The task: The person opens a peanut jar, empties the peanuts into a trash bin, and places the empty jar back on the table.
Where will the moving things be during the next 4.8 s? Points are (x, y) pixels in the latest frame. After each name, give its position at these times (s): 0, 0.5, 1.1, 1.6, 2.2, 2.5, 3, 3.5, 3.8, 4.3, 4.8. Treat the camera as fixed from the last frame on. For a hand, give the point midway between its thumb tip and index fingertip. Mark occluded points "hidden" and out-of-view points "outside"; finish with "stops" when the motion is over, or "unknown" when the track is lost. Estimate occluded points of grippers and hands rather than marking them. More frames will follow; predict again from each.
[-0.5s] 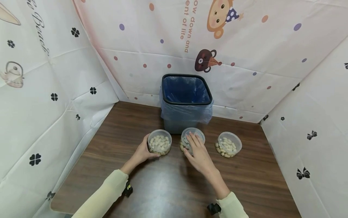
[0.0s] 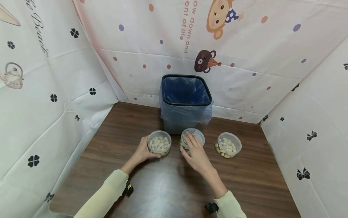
clear plastic peanut jar: (159, 145) (161, 144) (161, 145) (165, 144) (165, 143) (165, 141) (165, 141) (164, 142) (165, 141) (166, 137) (164, 139)
round clear plastic lid: (159, 141) (161, 141) (162, 142) (166, 141) (167, 140) (168, 139) (167, 139) (167, 140) (168, 139) (170, 136) (167, 138)
left hand: (156, 147) (157, 146) (158, 146) (162, 146) (167, 144) (167, 144) (167, 143) (168, 141) (169, 141) (167, 138) (166, 139)
right hand: (183, 142) (181, 144) (179, 143) (174, 140) (164, 138) (164, 137) (163, 138) (163, 140) (163, 140) (168, 131) (163, 138)

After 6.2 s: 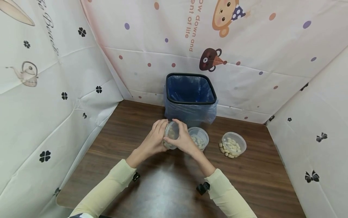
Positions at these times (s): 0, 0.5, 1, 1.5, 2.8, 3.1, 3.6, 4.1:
clear plastic peanut jar: (169, 135) (168, 136) (167, 137) (163, 136) (155, 125) stops
round clear plastic lid: (172, 134) (171, 135) (170, 137) (174, 138) (166, 144) (163, 145) stops
left hand: (169, 136) (170, 136) (167, 137) (162, 137) (152, 128) stops
right hand: (169, 129) (166, 135) (166, 138) (169, 139) (167, 144) (165, 144) stops

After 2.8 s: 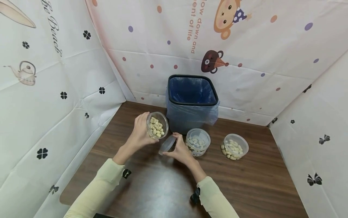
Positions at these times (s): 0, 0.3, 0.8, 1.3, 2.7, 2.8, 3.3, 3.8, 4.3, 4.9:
left hand: (154, 128) (153, 128) (153, 128) (153, 128) (151, 129) (149, 129) (150, 128) (149, 125) stops
right hand: (169, 144) (167, 144) (167, 147) (166, 147) (226, 100) (225, 100) (219, 99) stops

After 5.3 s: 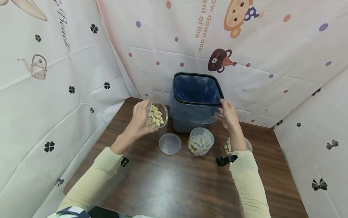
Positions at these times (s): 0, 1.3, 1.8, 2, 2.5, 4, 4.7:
clear plastic peanut jar: (157, 115) (165, 83) (174, 79) (176, 77) (179, 77) (185, 78) (184, 79)
left hand: (154, 117) (162, 83) (171, 79) (174, 76) (179, 76) (187, 76) (185, 76)

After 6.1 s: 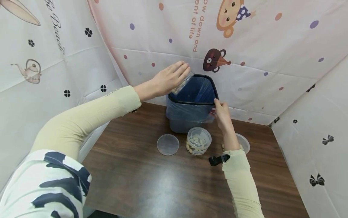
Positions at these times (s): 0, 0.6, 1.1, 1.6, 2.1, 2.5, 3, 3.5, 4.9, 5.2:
clear plastic peanut jar: (181, 80) (181, 81) (182, 80) (183, 80) (186, 84) (188, 86) (182, 78) (176, 74) (147, 121) (147, 128)
left hand: (182, 76) (183, 75) (183, 75) (185, 74) (188, 77) (194, 81) (183, 71) (172, 73) (146, 121) (145, 128)

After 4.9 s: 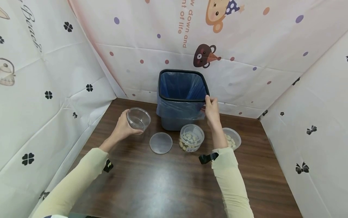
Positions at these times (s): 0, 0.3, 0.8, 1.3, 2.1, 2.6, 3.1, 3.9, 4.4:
clear plastic peanut jar: (138, 121) (138, 127) (140, 131) (138, 132) stops
left hand: (136, 121) (136, 128) (137, 131) (136, 133) (136, 133) (135, 135) (135, 134) (157, 136) (175, 140)
right hand: (209, 98) (209, 98) (209, 98) (210, 99) (190, 118) (174, 130) (171, 132) (176, 130) (193, 129)

